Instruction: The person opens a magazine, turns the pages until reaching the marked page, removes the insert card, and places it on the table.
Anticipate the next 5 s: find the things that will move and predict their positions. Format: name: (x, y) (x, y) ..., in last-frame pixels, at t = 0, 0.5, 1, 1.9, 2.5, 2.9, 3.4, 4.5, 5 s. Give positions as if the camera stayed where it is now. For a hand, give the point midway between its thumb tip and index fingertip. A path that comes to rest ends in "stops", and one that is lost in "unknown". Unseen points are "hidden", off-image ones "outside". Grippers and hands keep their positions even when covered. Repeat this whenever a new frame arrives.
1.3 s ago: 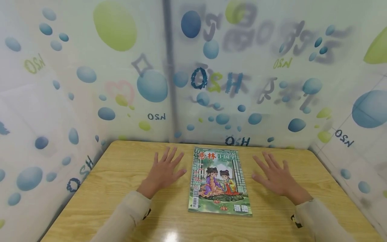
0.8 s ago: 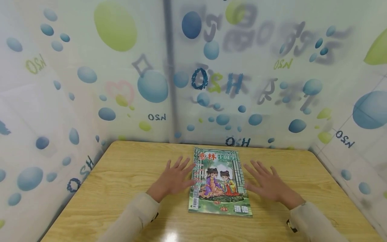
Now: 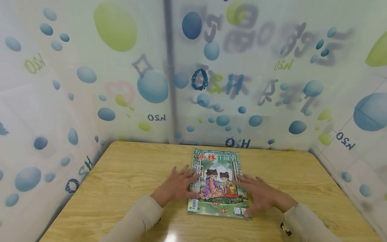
illustrated magazine: (218, 182) (218, 181) (218, 181) (218, 181) (218, 181) (219, 181) (218, 181) (201, 180) (200, 180)
left hand: (196, 185) (196, 186) (206, 195) (212, 205) (219, 199) (213, 197) (202, 181) (193, 187) (195, 189)
right hand: (234, 197) (234, 200) (234, 198) (234, 193) (244, 173) (238, 184) (232, 200) (232, 199) unknown

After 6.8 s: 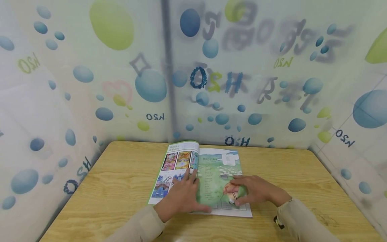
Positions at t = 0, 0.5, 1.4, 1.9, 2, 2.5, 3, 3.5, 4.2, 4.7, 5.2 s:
left hand: (202, 193) (201, 193) (204, 183) (205, 188) (204, 188) (201, 191) (199, 192) (196, 191) stops
right hand: (229, 192) (231, 189) (237, 188) (235, 195) stops

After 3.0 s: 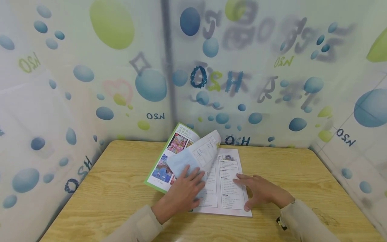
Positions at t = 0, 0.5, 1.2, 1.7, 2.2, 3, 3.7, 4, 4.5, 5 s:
left hand: (199, 191) (196, 190) (196, 189) (194, 189) (194, 189) (198, 193) (198, 190) (203, 184) (206, 187) (204, 191)
right hand: (235, 195) (235, 194) (235, 195) (235, 193) (234, 193) (231, 188) (240, 173) (241, 171) (236, 184) (233, 196)

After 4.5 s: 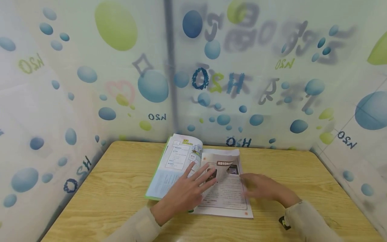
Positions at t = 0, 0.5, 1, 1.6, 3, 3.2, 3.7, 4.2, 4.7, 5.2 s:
left hand: (207, 188) (205, 192) (202, 192) (197, 189) (195, 186) (194, 186) (195, 187) (201, 195) (200, 192) (205, 186)
right hand: (237, 186) (234, 197) unknown

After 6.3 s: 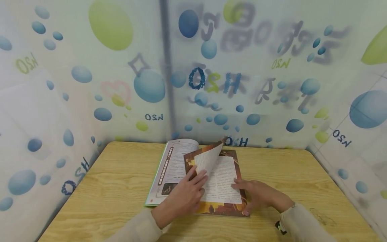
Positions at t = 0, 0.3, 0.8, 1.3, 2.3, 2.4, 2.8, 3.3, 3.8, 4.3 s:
left hand: (197, 196) (195, 193) (195, 191) (193, 189) (197, 195) (198, 196) (197, 195) (209, 194) (207, 195) (200, 195)
right hand: (234, 200) (234, 200) (233, 200) (233, 199) (230, 193) (229, 192) (231, 189) (236, 174) (239, 174) (233, 197)

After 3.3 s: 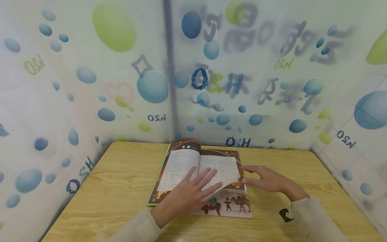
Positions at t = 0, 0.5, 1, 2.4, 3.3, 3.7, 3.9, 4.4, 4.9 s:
left hand: (211, 194) (209, 195) (202, 194) (196, 189) (198, 189) (204, 198) (203, 199) (205, 190) (210, 187)
right hand: (238, 174) (241, 174) (235, 197) (235, 199) (233, 196) (232, 192) (231, 189) (237, 177) (241, 175)

